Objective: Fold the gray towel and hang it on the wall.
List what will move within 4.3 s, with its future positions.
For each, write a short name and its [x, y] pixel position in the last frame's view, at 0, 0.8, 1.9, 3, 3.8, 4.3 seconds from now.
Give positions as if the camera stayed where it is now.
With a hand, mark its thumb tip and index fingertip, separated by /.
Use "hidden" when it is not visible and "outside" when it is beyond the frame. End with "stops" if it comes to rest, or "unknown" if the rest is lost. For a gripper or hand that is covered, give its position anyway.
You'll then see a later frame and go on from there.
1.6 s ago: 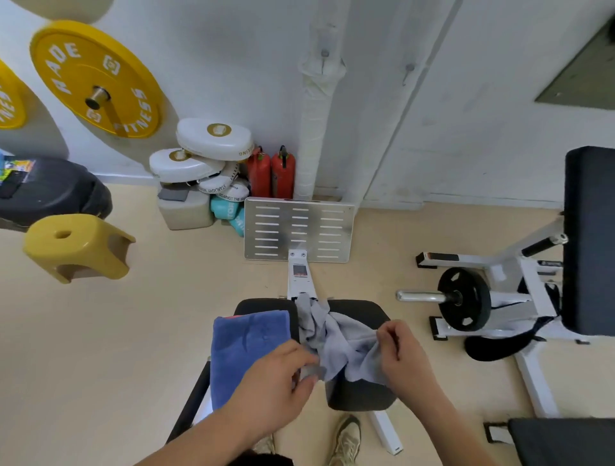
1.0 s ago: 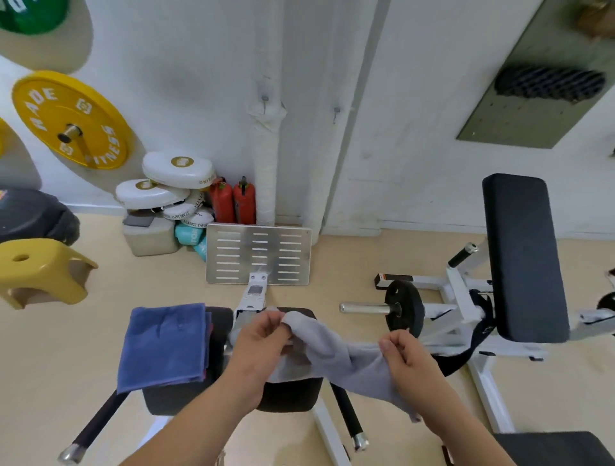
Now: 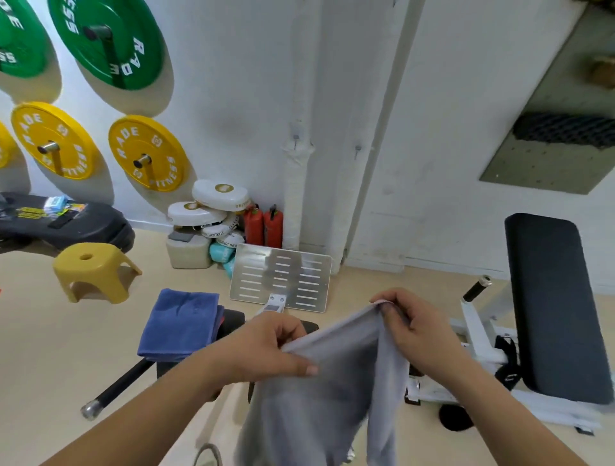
gray towel: [327, 394] [400, 349] [349, 410] [336, 422] [339, 433] [334, 364]
left hand: [319, 366]/[300, 354] [291, 312]/[269, 317] [337, 357]/[345, 354] [333, 355]/[348, 356] [341, 371]/[354, 372] [303, 288]/[312, 289]
right hand: [386, 305]/[374, 309] [518, 295]/[543, 333] [364, 374]/[370, 358] [354, 383]/[346, 367] [346, 387]/[339, 365] [401, 362]/[390, 351]

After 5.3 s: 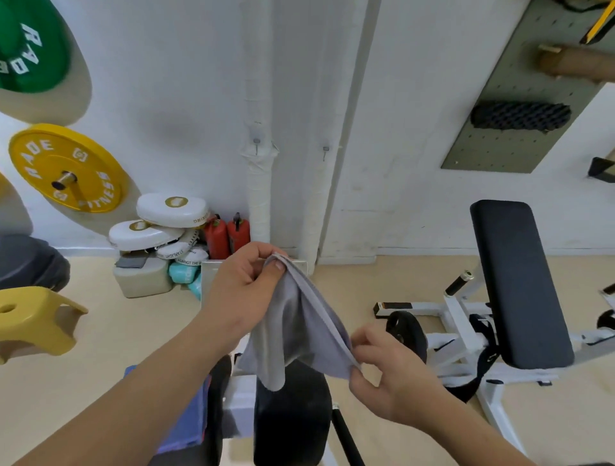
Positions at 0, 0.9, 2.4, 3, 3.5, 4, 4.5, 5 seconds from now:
gray towel: [296, 327] [312, 339] [291, 384] [299, 396] [296, 399] [313, 387] [231, 410] [144, 361]
left hand: [277, 256]/[287, 257] [242, 289]/[251, 289] [239, 358]/[250, 357] [251, 406]/[258, 390] [266, 392]/[261, 379] [266, 368]/[250, 372] [210, 369]/[217, 374] [169, 382]/[180, 378]
right hand: [348, 370]/[356, 375] [391, 323]/[405, 323] [358, 364]/[353, 361] [354, 400]/[346, 397] [337, 387]/[339, 388] [354, 348]/[354, 358] [245, 372]/[249, 378] [165, 364]/[173, 367]

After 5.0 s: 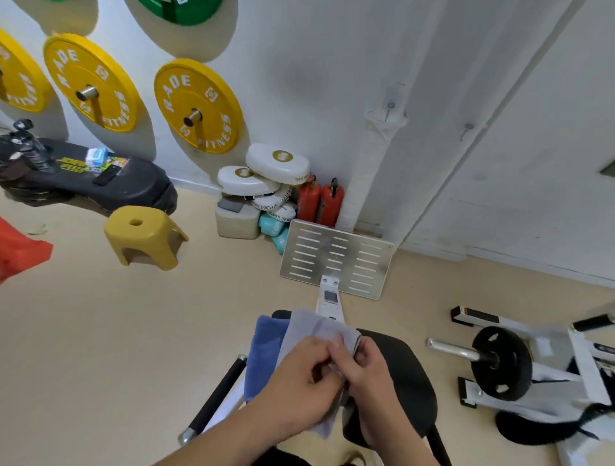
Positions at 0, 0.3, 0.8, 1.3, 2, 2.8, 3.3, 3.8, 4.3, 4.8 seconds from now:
gray towel: [312, 331] [313, 361] [290, 347] [233, 358] outside outside outside outside outside outside
left hand: [341, 364]/[359, 366] [294, 336]/[282, 313] [275, 331]/[271, 328] [225, 342]/[245, 320] outside outside outside outside outside outside
right hand: [331, 341]/[331, 343] [330, 330]/[326, 330] [307, 326]/[311, 319] [240, 349]/[237, 291] outside/[10, 156] outside outside outside outside outside

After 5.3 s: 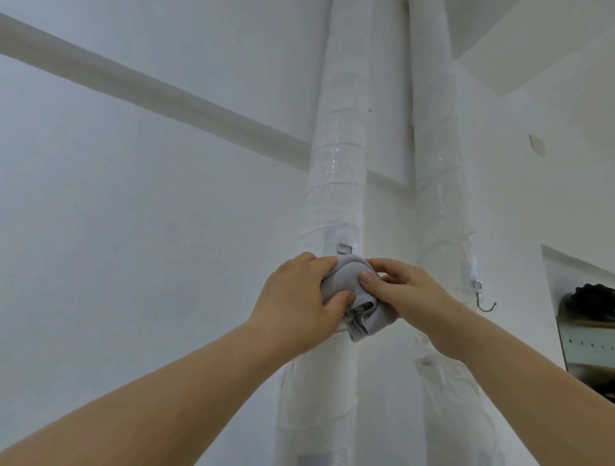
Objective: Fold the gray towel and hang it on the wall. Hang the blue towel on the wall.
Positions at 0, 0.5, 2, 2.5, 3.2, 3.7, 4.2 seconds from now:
left hand: [351, 286]/[344, 263] [341, 288]/[335, 275] unknown
right hand: [358, 276]/[350, 270] [358, 289]/[353, 253] unknown

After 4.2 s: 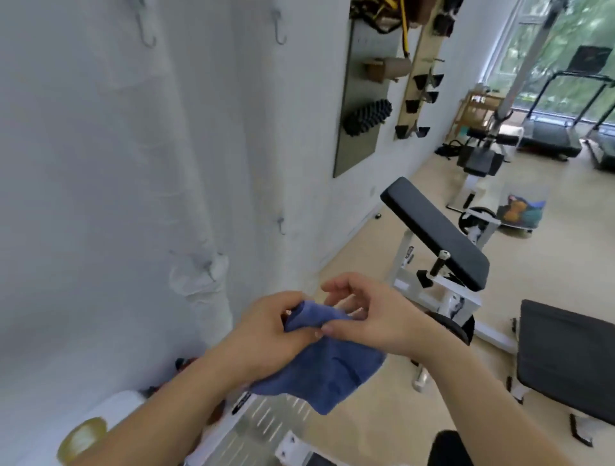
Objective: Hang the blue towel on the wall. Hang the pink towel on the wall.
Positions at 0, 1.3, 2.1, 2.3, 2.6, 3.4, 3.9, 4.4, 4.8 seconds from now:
blue towel: [322, 363] [158, 62] [171, 71] [169, 73] [175, 75] [177, 55] [163, 62] stops
left hand: [315, 329]/[312, 325] [109, 19]/[126, 22] [156, 56]/[141, 26] [155, 68]/[137, 30] [154, 74]/[138, 37] [126, 12]/outside [345, 343]/[359, 328] outside outside
right hand: [325, 330]/[322, 291] [195, 35]/[182, 28] [173, 59]/[153, 26] [178, 78]/[158, 18] [182, 82]/[157, 29] [176, 18]/outside [357, 333]/[359, 327] outside outside

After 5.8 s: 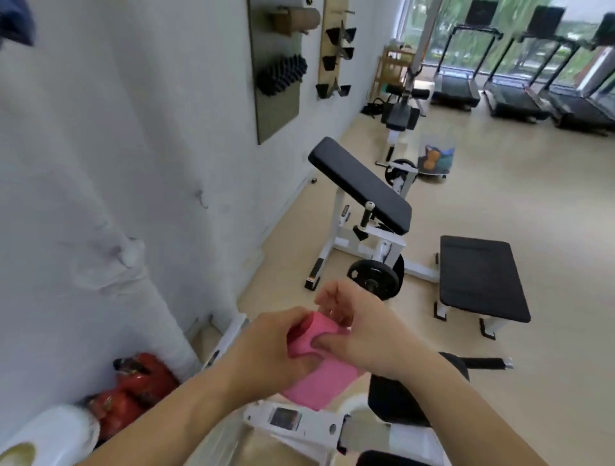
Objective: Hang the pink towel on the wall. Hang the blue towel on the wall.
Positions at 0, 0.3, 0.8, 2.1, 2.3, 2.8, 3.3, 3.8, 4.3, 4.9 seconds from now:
pink towel: [320, 365] [158, 244] [169, 61] outside outside outside outside outside hidden hidden
left hand: [322, 358]/[328, 334] [165, 226]/[165, 209] [144, 53]/[143, 50] outside outside outside outside [206, 22]/[208, 6] [320, 315]/[327, 301] outside
right hand: [315, 342]/[316, 305] [192, 239]/[205, 224] [190, 54]/[187, 41] outside outside [172, 1]/outside outside [219, 32]/[215, 28] [339, 316]/[335, 316] outside

